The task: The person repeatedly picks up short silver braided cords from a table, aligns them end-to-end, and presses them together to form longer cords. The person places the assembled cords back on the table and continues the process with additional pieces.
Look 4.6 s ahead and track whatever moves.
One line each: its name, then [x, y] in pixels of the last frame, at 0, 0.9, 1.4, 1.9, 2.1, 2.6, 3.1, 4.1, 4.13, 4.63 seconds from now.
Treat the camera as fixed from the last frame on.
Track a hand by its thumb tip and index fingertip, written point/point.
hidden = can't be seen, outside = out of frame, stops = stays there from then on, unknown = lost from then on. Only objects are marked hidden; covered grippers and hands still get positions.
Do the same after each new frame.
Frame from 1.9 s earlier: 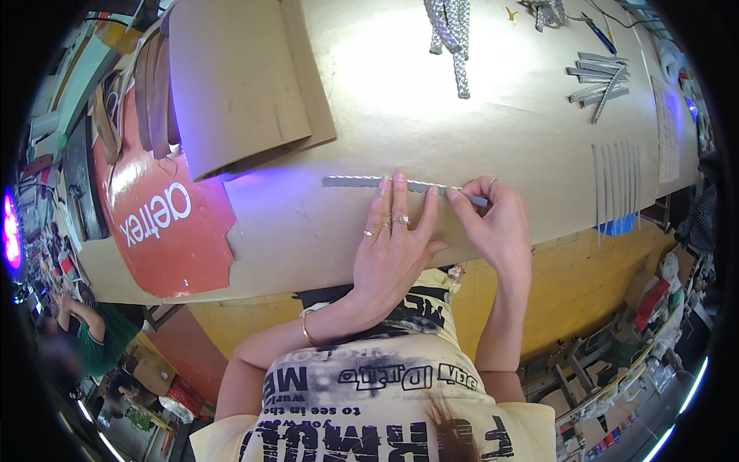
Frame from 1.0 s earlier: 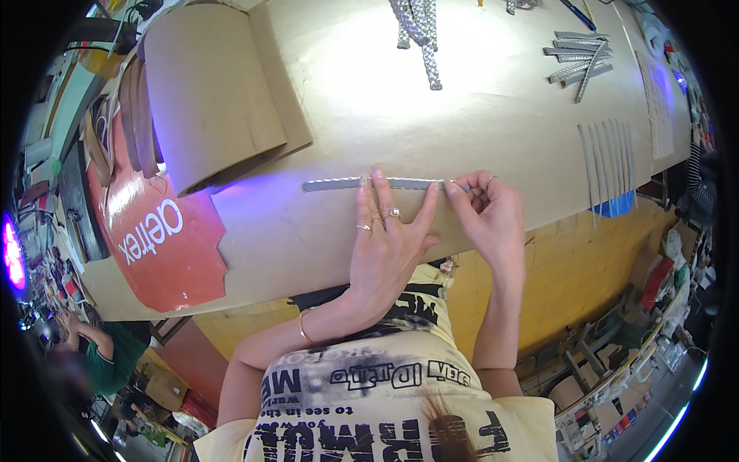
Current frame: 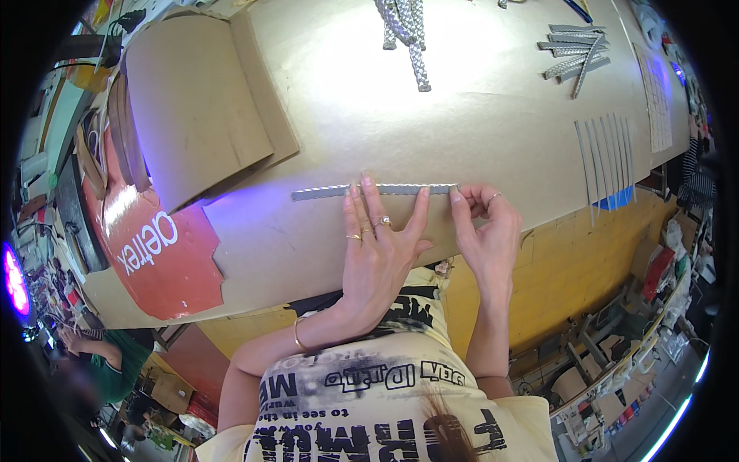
silver braided cord: [379, 185] [381, 181] [380, 183] [375, 180] [359, 184] [541, 87] hidden hidden hidden hidden
gray backing strip: [380, 189] [382, 186] [381, 187] [375, 183] [359, 187] [541, 87] hidden hidden hidden hidden
silver braided cord: hidden hidden hidden hidden hidden hidden hidden [379, 195] [379, 190] [383, 179]
left hand: [423, 241]/[423, 187] [423, 237]/[425, 184] [388, 230]/[358, 182] [331, 225]/[298, 185] [321, 223]/[291, 186] [321, 221]/[306, 191] [326, 218]/[312, 190] [367, 246]/[358, 214] [375, 247]/[366, 210] [386, 240]/[374, 183]
right hand: [457, 194]/[461, 195] [482, 185]/[488, 181] [409, 224]/[430, 183] [425, 207]/[448, 179] [401, 199]/[415, 172] [541, 122]/[545, 125] outside [383, 186]/[384, 176] [384, 188]/[388, 177] [578, 145]/[589, 146]

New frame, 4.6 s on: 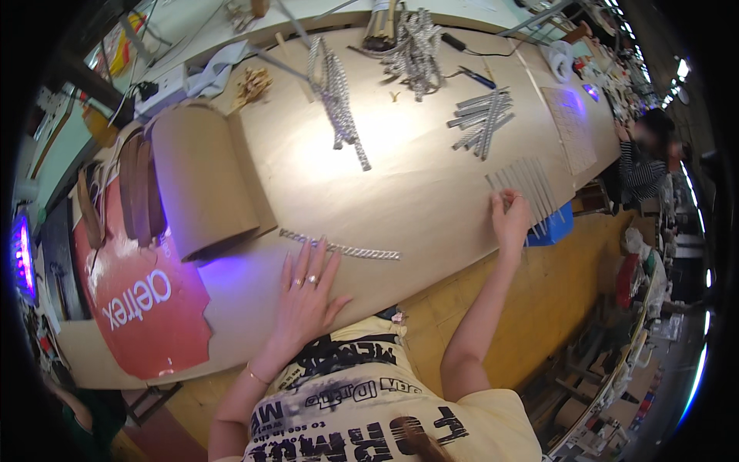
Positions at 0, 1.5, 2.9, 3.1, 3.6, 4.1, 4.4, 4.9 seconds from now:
gray backing strip: [506, 208] [336, 278] [331, 259] [330, 258] [343, 261] stops
left hand: [347, 298]/[333, 252] [298, 283]/[293, 271] [297, 280]/[291, 255] [297, 278]/[291, 254] [292, 281]/[289, 253] [291, 284]/[289, 255] [294, 281]/[292, 254] [312, 284]/[296, 252]
right hand: [496, 193]/[507, 192] [316, 279]/[324, 276] [306, 250]/[317, 256] [305, 251]/[316, 256] [325, 257]/[337, 264] stops

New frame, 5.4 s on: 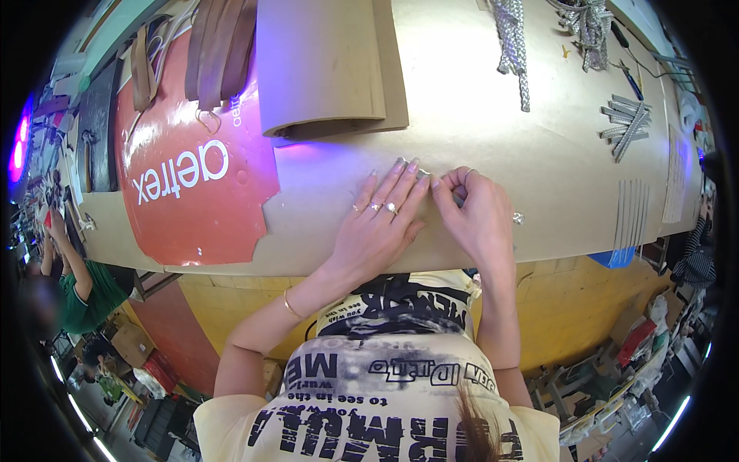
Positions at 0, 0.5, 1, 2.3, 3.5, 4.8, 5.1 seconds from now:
left hand: [413, 223]/[422, 184] [417, 223]/[424, 193] [417, 223]/[416, 177] [411, 218]/[441, 187] [411, 217]/[449, 189] [426, 231]/[466, 202] [433, 230]/[475, 205]
right hand: [435, 179]/[445, 192] [440, 181]/[444, 193] [440, 181]/[447, 190] [460, 192]/[468, 203] [476, 205]/[479, 211] [495, 210]/[502, 219] [497, 206]/[502, 215]

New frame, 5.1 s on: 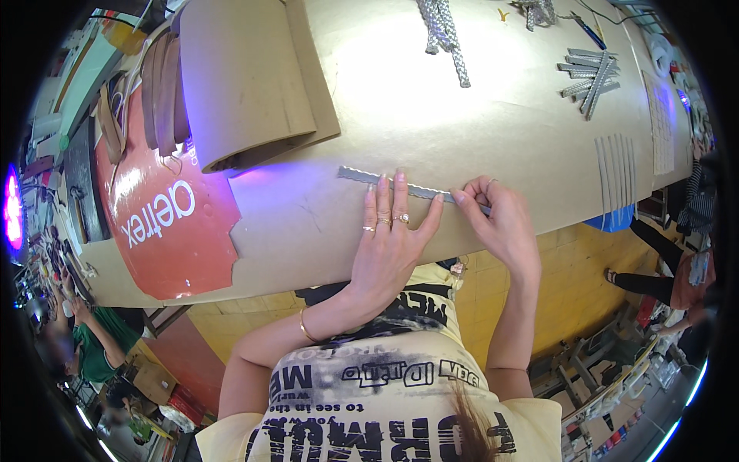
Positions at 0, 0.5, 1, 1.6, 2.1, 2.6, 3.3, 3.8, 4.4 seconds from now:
silver braided cord: [419, 189] [414, 189] [410, 189] [410, 189] [410, 188] [407, 192] [408, 191] [403, 188] [410, 186]
gray backing strip: [419, 193] [414, 193] [410, 193] [409, 194] [410, 193] [407, 196] [408, 196] [402, 191] [409, 190]
left hand: [399, 228]/[437, 196] [405, 235]/[439, 196] [403, 234]/[443, 196] [416, 233]/[450, 198] [417, 231]/[448, 197] [434, 236]/[460, 198] [415, 235]/[428, 191] [363, 226]/[340, 177] [361, 224]/[341, 177]
right hand: [459, 192]/[467, 200] [477, 202]/[480, 210] [474, 201]/[479, 208] [481, 200]/[484, 209] [481, 196]/[484, 205] [481, 198]/[488, 205] [470, 231]/[476, 198] [488, 221]/[505, 198] [438, 221]/[474, 184]

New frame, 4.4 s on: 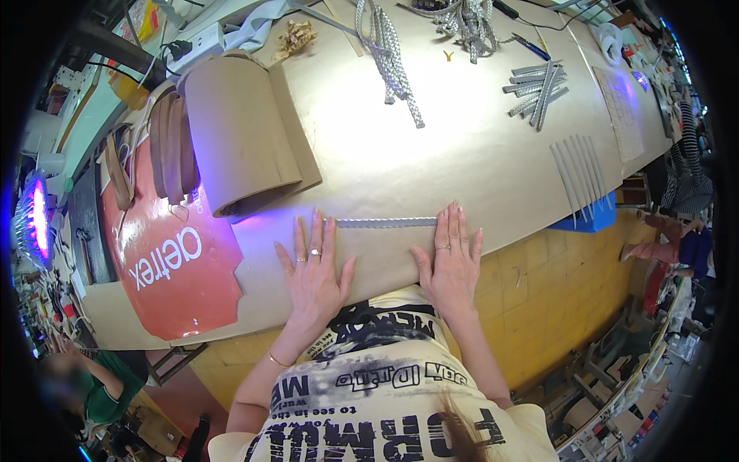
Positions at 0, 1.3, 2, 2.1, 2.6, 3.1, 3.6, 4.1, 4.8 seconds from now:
silver braided cord: [387, 221] [508, 97] hidden hidden hidden hidden hidden hidden hidden
gray backing strip: [387, 224] [508, 97] hidden hidden hidden hidden hidden hidden hidden
silver braided cord: [406, 88] [406, 88] [406, 88] [403, 91] [410, 180] [386, 218] [377, 196] [376, 197] [382, 205]
gray backing strip: [565, 186] [565, 186] [565, 186] [565, 186] [565, 186] [564, 184] [568, 185] [482, 213] [458, 218]
left hand: [349, 259]/[327, 220] [331, 238]/[318, 206] [367, 260]/[366, 234] [367, 259]/[366, 235] [383, 269]/[383, 240] [392, 226]/[393, 197] [374, 213]/[372, 190] [364, 219]/[367, 188] [367, 225]/[376, 201]
right hand: [416, 248]/[443, 211] [556, 147]/[555, 128] [420, 84]/[431, 78] [396, 79]/[411, 77] [422, 188]/[426, 171] [555, 170]/[562, 170] [565, 169]/[569, 172] [478, 201]/[474, 182] [454, 215]/[447, 197]

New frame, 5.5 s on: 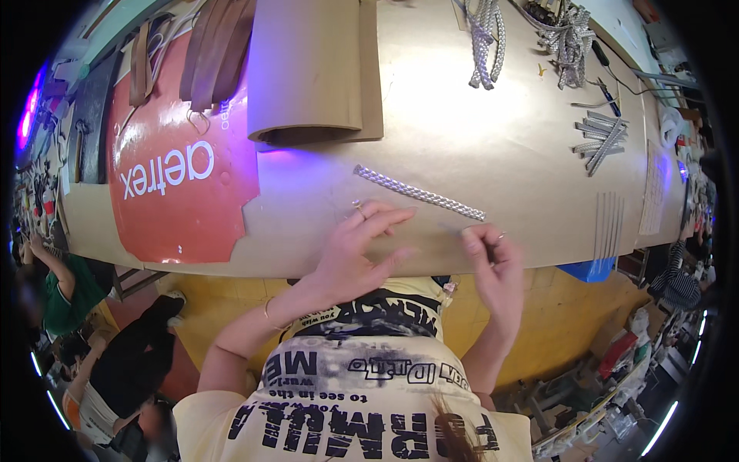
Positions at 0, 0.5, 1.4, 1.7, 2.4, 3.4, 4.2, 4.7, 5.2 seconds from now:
gray backing strip: [479, 245] [414, 216] [395, 187] [394, 186] [399, 187] [413, 188] [432, 195] [428, 192] [433, 198]
left hand: [405, 241]/[413, 217] [372, 201]/[368, 179] [361, 194]/[362, 174] [360, 194]/[362, 169] [362, 195]/[364, 167] [354, 203]/[356, 175] [382, 219]/[381, 174] [371, 220]/[397, 182] [351, 216]/[384, 181]
right hand: [465, 234]/[459, 238] [398, 205]/[401, 209] [386, 171]/[392, 182] [385, 171]/[391, 183] [384, 174]/[392, 184] [398, 179]/[408, 190] [420, 191]/[426, 201] [417, 189]/[426, 199] [420, 196]/[424, 201]

